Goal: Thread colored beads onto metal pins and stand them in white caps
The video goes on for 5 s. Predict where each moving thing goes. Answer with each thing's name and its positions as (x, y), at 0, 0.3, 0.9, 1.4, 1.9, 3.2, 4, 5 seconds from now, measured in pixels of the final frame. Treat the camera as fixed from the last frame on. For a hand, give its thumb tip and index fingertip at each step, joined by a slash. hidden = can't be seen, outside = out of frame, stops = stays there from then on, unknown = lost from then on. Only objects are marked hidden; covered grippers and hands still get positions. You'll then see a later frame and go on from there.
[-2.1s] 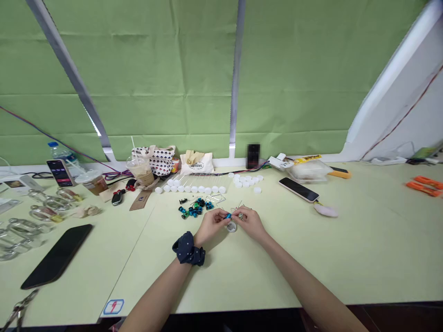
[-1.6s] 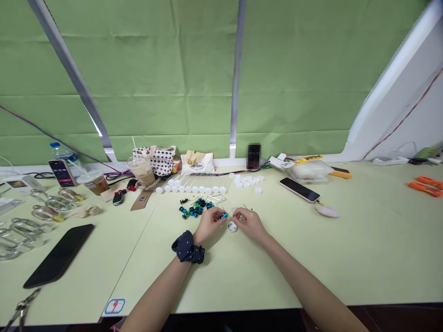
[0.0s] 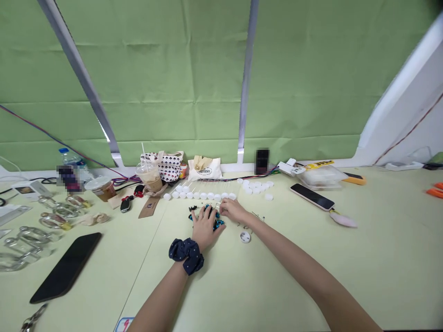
shiny blue bead: hidden hidden hidden hidden hidden (195, 221) (225, 220) (228, 216)
left hand: (224, 226)/(220, 212) (217, 224)/(216, 216) (196, 210)/(197, 209) (202, 211)/(202, 212) (210, 208)/(205, 211) (206, 224)/(204, 218) (224, 217)/(224, 215) (227, 218)/(227, 216)
right hand: (223, 214)/(221, 214) (223, 210)/(220, 209) (227, 210)/(224, 211) (247, 214)/(244, 213) (258, 219)/(255, 219) (264, 232)/(262, 232) (240, 211)/(239, 220) (228, 220)/(231, 210)

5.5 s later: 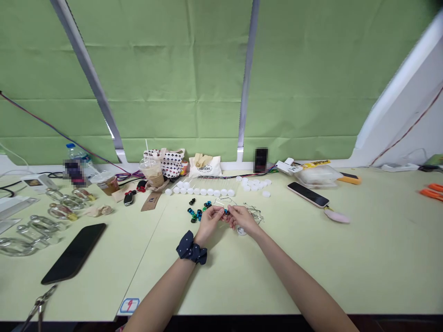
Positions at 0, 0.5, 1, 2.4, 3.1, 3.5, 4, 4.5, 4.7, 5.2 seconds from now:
shiny blue bead: (226, 212) (224, 213) (223, 212) (221, 215) (219, 216) (223, 214) (224, 218) (223, 223) stops
left hand: (225, 210)/(225, 211) (222, 208)/(220, 215) (223, 208)/(220, 214) (221, 209)/(217, 216) (220, 209)/(215, 217) (228, 217)/(227, 212) (224, 212)/(221, 225) stops
right hand: (227, 207)/(227, 211) (228, 207)/(225, 209) (225, 215)/(226, 206) (224, 217)/(225, 209) (225, 219)/(222, 220) (229, 218)/(228, 218) (228, 219)/(224, 221) (234, 224)/(227, 224) stops

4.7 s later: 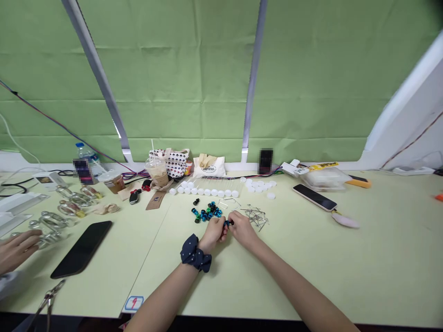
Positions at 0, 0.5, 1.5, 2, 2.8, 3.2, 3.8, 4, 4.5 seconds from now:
shiny blue bead: (226, 223) (228, 224) (226, 221) (219, 225) (212, 223) hidden hidden hidden hidden
small black cap piece: (230, 222) (232, 223) (231, 220) (236, 217) (278, 212) stops
shiny blue bead: hidden hidden hidden hidden hidden (214, 215) (231, 222) (231, 219) (233, 219)
left hand: (226, 217)/(226, 228) (227, 217)/(226, 228) (227, 214)/(224, 226) (220, 226)/(219, 229) (210, 226)/(213, 222) (210, 223)/(212, 218) (237, 227)/(234, 220) (233, 221)/(234, 220) (232, 219)/(230, 220)
right hand: (234, 225)/(229, 225) (235, 225)/(231, 226) (229, 215)/(229, 221) (235, 217)/(233, 218) (236, 210)/(233, 207) (217, 218)/(216, 213) (232, 217)/(235, 218) (236, 221)/(238, 220) (238, 214)/(237, 221)

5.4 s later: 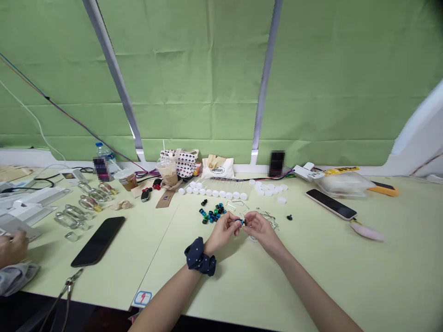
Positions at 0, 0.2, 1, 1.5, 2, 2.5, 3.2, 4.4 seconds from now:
right hand: (245, 225)/(246, 220) (249, 216)/(244, 221) (244, 223)/(246, 222) (244, 223)/(245, 223) (247, 219)/(245, 218) (247, 216)/(244, 227) (241, 227)/(244, 224) (249, 215)/(243, 222)

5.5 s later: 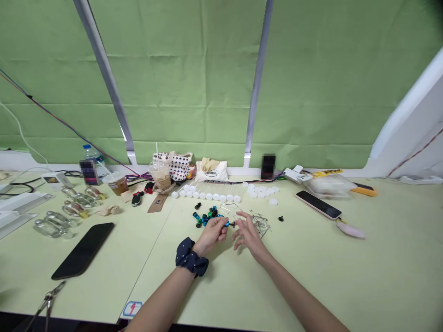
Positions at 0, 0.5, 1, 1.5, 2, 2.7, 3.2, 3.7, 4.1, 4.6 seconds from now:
small black cap piece: (233, 224) (251, 216) (279, 221) (279, 224) stops
left hand: (229, 217)/(227, 227) (226, 216)/(222, 224) (222, 233)/(226, 229) (223, 219)/(222, 213) (219, 220)/(223, 217) (238, 226)/(237, 221) stops
right hand: (238, 222)/(236, 215) (249, 218)/(250, 215) (280, 224)/(278, 224) (280, 220)/(279, 221) (274, 216)/(274, 218) (241, 222)/(236, 231) (242, 222)/(239, 225) (240, 224)/(241, 227) (241, 226)/(244, 221) (243, 219)/(240, 226)

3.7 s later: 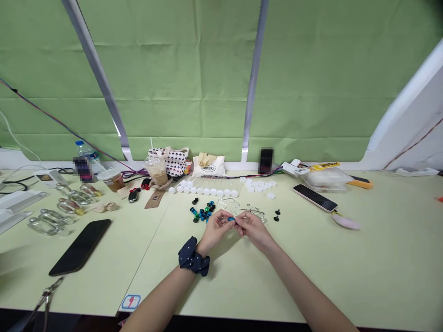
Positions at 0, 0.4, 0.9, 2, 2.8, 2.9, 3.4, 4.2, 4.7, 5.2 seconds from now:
left hand: (236, 222)/(233, 218) (235, 220)/(233, 217) (235, 220)/(232, 218) (234, 220)/(231, 218) (234, 219)/(232, 218) (235, 219)/(232, 219) (232, 216)/(230, 218) (229, 213)/(225, 222) stops
right hand: (237, 218)/(238, 221) (237, 220)/(240, 215) (240, 213)/(236, 220) (239, 212)/(236, 222) (236, 219)/(238, 213) (238, 213)/(237, 215) (235, 218)/(237, 214) (232, 230)/(229, 224) (234, 227)/(232, 227) (234, 216)/(234, 225)

